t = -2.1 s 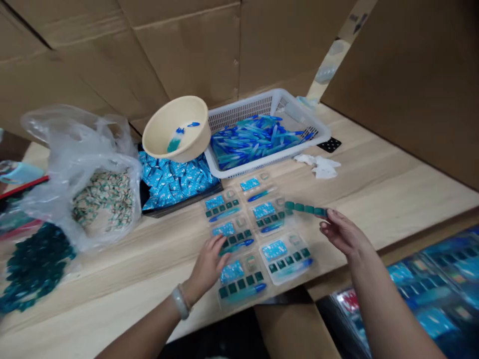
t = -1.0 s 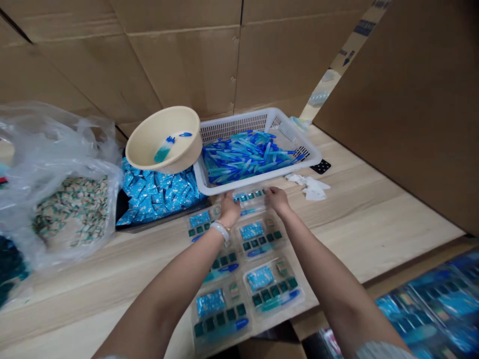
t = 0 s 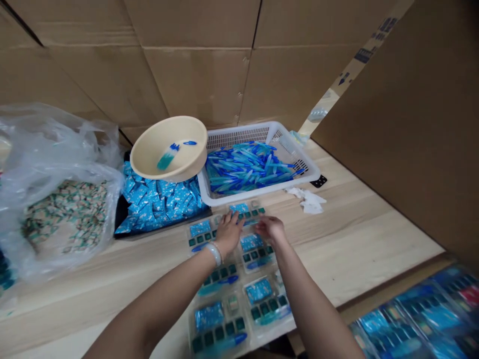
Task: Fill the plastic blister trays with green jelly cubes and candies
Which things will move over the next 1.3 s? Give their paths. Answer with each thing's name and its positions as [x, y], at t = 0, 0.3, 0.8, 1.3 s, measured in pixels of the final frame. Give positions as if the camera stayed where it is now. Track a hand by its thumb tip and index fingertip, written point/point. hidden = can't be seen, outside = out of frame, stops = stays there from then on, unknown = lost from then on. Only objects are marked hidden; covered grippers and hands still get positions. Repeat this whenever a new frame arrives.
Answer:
filled clear blister tray: [267, 299] [267, 299] [267, 299] [280, 303]
left hand: [239, 230]/[247, 222] [236, 229]/[243, 224] [251, 324]/[258, 326] [271, 342]/[266, 305]
right hand: [262, 211]/[262, 216] [262, 212]/[264, 210] [297, 281]/[296, 278] [297, 296]/[303, 295]

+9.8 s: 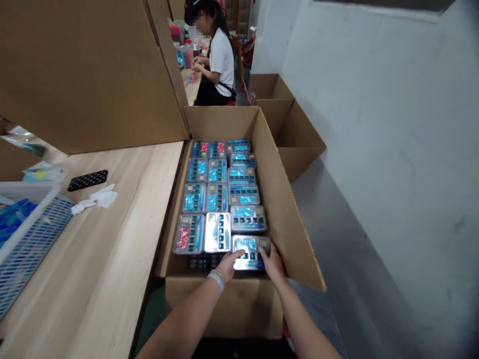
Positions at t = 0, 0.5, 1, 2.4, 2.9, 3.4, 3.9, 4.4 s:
stack of filled blister trays: [251, 254] [250, 252] [250, 250] [253, 252] [252, 244] [247, 246] stops
left hand: [244, 250]/[246, 249] [245, 245]/[248, 245] [232, 260]/[227, 237] [248, 257]/[246, 252] [242, 244]/[244, 243] [249, 255]/[249, 251] [221, 234]/[214, 217] [222, 235]/[214, 217]
right hand: [260, 245]/[267, 240] [249, 270]/[247, 246] [250, 263]/[248, 244] [254, 276]/[250, 260] [254, 261]/[248, 249] [243, 235]/[243, 224] stops

